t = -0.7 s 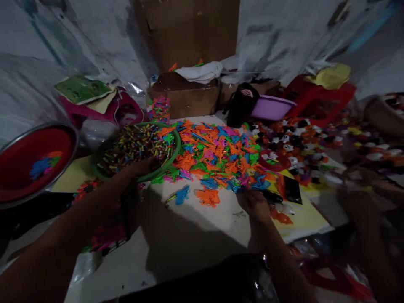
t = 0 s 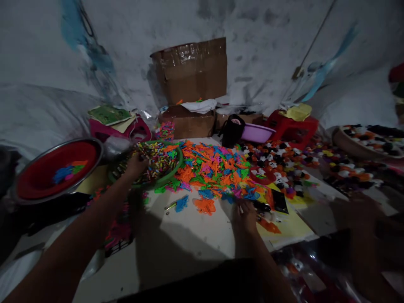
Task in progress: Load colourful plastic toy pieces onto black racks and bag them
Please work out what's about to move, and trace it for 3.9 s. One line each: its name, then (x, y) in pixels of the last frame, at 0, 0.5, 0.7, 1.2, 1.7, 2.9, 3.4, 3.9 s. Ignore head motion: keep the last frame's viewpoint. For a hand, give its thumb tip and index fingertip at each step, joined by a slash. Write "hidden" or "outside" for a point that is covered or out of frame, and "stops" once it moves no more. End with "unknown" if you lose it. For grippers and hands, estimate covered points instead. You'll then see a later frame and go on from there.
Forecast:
handful of small multicoloured sticks: hidden (177, 226) (178, 227) (169, 228) (160, 228) (157, 226) (163, 224) (166, 228)
orange plastic toy gun: (203, 205) (203, 205) (203, 205) (203, 205) (203, 205) (195, 212) (180, 222) (183, 230)
left hand: (151, 162)/(149, 159) (178, 222)/(176, 221) (179, 224)/(176, 222) (170, 233)/(172, 225) (157, 229)/(161, 234) (167, 224)/(166, 226) (178, 222)/(177, 219) (179, 226)/(180, 228)
right hand: (236, 204)/(233, 201) (193, 220)/(179, 222) (184, 224)/(181, 227) (191, 222)/(190, 221) (169, 231)/(168, 231) (199, 219)/(198, 213) (196, 222)/(191, 217) (186, 232)/(185, 226)

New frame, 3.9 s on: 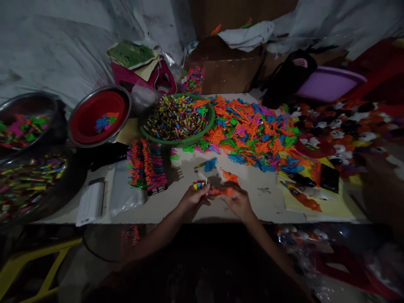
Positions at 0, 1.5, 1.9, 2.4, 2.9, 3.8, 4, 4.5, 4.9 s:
handful of small multicoloured sticks: (199, 185) (197, 194) (202, 197) (185, 188) (206, 176) (216, 194) (213, 193) (215, 183) (204, 170)
orange plastic toy gun: (221, 192) (225, 195) (228, 195) (219, 179) stops
orange plastic toy gun: (230, 176) (230, 176) (230, 176) (228, 182) (229, 214) (233, 185) (227, 179) (244, 190) (244, 190)
left hand: (213, 186)/(212, 187) (213, 194)/(209, 197) (217, 197)/(214, 203) (197, 187)/(195, 185) (213, 173)/(211, 172) (225, 196)/(222, 190) (220, 194)/(219, 190) (219, 192)/(222, 184) (212, 182)/(212, 173)
right hand: (221, 192)/(219, 187) (225, 189)/(224, 193) (228, 190)/(224, 195) (222, 193)/(230, 179) (233, 217)/(227, 207) (233, 187)/(231, 193) (227, 182)/(223, 186) (236, 168)/(243, 158) (277, 154)/(286, 154)

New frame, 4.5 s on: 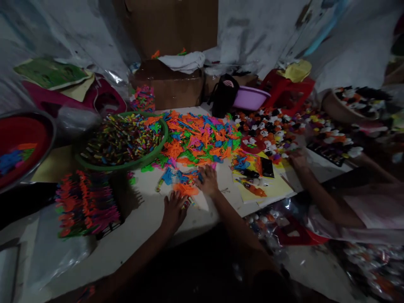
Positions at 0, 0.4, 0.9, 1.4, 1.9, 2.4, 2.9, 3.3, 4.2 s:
handful of small multicoloured sticks: (180, 198) (166, 188) (177, 190) (179, 189) (178, 190) (178, 205) (189, 209) (185, 214) (170, 200)
left hand: (185, 206)/(187, 197) (176, 198)/(175, 189) (189, 201)/(189, 191) (190, 202)/(192, 191) (186, 204)/(187, 196) (181, 205)/(184, 202) (190, 208)/(193, 203) (187, 211)/(189, 209) (179, 197)/(181, 195)
right hand: (198, 177)/(202, 166) (229, 157)/(236, 155) (220, 156)/(222, 154) (216, 158)/(223, 150) (204, 175)/(209, 163) (204, 187)/(202, 176) (225, 187)/(226, 184) (207, 180)/(205, 175) (196, 172)/(196, 170)

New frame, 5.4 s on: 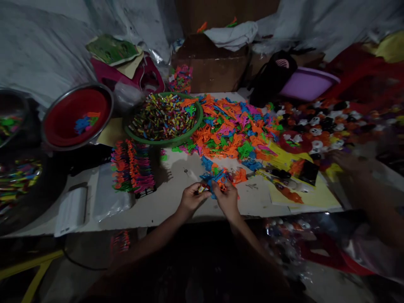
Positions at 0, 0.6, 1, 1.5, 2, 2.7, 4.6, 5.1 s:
handful of small multicoloured sticks: (201, 189) (204, 188) (196, 182) (209, 175) (186, 181) (190, 180) hidden hidden
green plastic toy gun: (246, 150) (246, 150) (249, 150) (248, 140) (196, 176) (200, 180) hidden hidden
left hand: (213, 192)/(207, 190) (213, 190)/(209, 190) (203, 183)/(204, 181) (214, 176)/(214, 173) (189, 185)/(189, 176) (197, 178)/(199, 179) (188, 164)/(191, 158) (176, 135)/(172, 132)
right hand: (214, 182)/(213, 184) (215, 184)/(214, 185) (238, 159)/(245, 160) (246, 150)/(252, 144) (200, 182)/(197, 175) (203, 189)/(200, 181) (233, 165)/(241, 158) (193, 189)/(189, 185)

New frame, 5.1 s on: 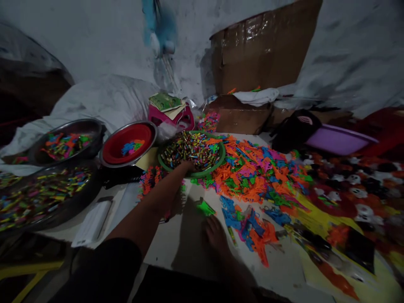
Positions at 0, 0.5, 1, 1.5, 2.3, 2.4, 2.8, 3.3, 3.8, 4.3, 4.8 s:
green plastic toy gun: (206, 208) (206, 208) (206, 208) (206, 208) (206, 208) (206, 208) (206, 208) (198, 231) (230, 238) (221, 245) (225, 250)
handful of small multicoloured sticks: hidden hidden (206, 153) (213, 231) (207, 226) (201, 226) (187, 225) (186, 224) (196, 231) (202, 238) (204, 243)
right hand: (206, 230)/(202, 224) (209, 228)/(203, 226) (219, 190)/(217, 184) (224, 220)/(222, 217) (215, 220)/(214, 223) (211, 223)/(211, 224) (218, 225)/(216, 220) (207, 235)/(201, 229) (222, 228)/(221, 226) (217, 236)/(218, 240) (220, 241)/(222, 247)

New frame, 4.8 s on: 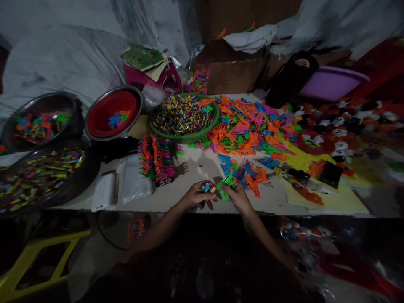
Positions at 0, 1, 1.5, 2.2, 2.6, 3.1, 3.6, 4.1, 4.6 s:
handful of small multicoloured sticks: (207, 188) (199, 177) (202, 178) (207, 186) (201, 178) (230, 180) (194, 174) (190, 173) (198, 175)
orange plastic toy gun: hidden (241, 148) (219, 177) (225, 180) hidden hidden hidden hidden hidden
orange plastic toy gun: hidden hidden hidden hidden hidden (218, 156) (210, 159) (211, 163) (220, 168)
left hand: (217, 195)/(215, 188) (206, 177)/(204, 177) (210, 180)/(210, 172) (216, 190)/(217, 183) (212, 176)/(209, 177) (235, 184)/(235, 182) (201, 172)/(199, 170) (199, 169)/(195, 168) (211, 175)/(207, 170)
right hand: (220, 183)/(223, 188) (237, 148)/(236, 143) (218, 171)/(219, 174) (220, 175)/(221, 179) (263, 149)/(269, 150) (220, 160)/(219, 150) (214, 164)/(214, 154) (216, 167)/(213, 165) (216, 170)/(214, 169)

